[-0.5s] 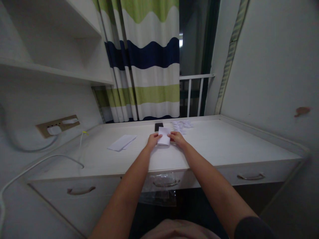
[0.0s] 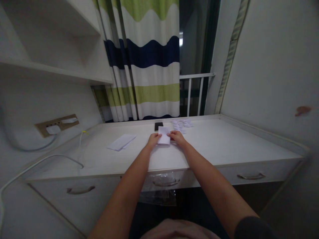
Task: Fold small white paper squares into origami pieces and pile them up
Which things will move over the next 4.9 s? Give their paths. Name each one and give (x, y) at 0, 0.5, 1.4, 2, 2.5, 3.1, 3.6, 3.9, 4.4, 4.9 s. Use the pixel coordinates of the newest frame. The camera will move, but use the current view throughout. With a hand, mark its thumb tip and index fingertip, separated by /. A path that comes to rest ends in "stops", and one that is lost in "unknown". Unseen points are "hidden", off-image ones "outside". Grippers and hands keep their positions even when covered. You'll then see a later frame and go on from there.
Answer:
left hand: (163, 135)/(162, 136) (162, 134)/(162, 136) (161, 133)/(161, 136) (159, 132)/(158, 135) (157, 131)/(157, 134) (162, 133)/(161, 136) (162, 134)/(162, 136) stops

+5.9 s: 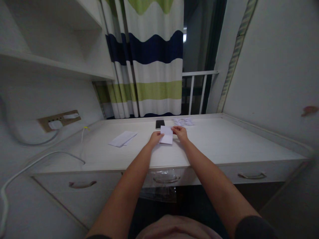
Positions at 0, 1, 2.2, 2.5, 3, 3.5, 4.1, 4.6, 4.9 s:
right hand: (170, 128)/(172, 129) (171, 127)/(173, 128) (168, 132)/(169, 131) (170, 132)/(167, 131) (168, 132)/(168, 129) (167, 132)/(166, 132) (167, 131)/(168, 130) (167, 131)/(169, 130) (168, 131)/(170, 131)

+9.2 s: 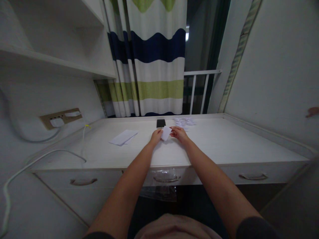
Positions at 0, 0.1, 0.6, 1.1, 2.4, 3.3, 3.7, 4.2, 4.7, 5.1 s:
left hand: (164, 131)/(163, 134) (163, 130)/(164, 133) (165, 131)/(164, 135) (168, 132)/(168, 136) (167, 135)/(170, 130) (164, 132)/(164, 131) stops
right hand: (170, 128)/(170, 128) (170, 128)/(169, 129) (169, 132)/(168, 131) (170, 130)/(169, 131) (170, 130)/(172, 133) (168, 132)/(169, 133) (167, 132)/(168, 132) (167, 132)/(164, 131) (168, 134)/(163, 133) (167, 137)/(162, 134)

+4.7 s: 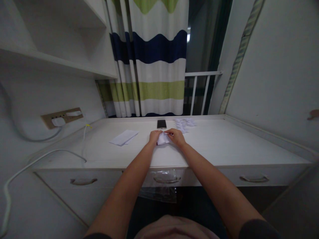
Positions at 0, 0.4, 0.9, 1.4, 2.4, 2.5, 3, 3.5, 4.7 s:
left hand: (163, 132)/(163, 133) (162, 131)/(162, 132) (164, 130)/(163, 132) (165, 131)/(164, 132) (169, 137)/(168, 133) (169, 137)/(168, 134) (168, 136)/(167, 133) (166, 135)/(165, 131) (164, 133)/(163, 130)

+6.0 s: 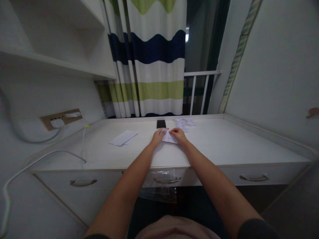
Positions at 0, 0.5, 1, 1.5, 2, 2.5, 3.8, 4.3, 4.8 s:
left hand: (166, 132)/(169, 129) (166, 127)/(170, 130) (167, 129)/(168, 131) (171, 134)/(167, 137) (171, 137)/(166, 140) (172, 137)/(167, 141) (172, 138)/(166, 141) (172, 138)/(164, 141) (171, 135)/(167, 140)

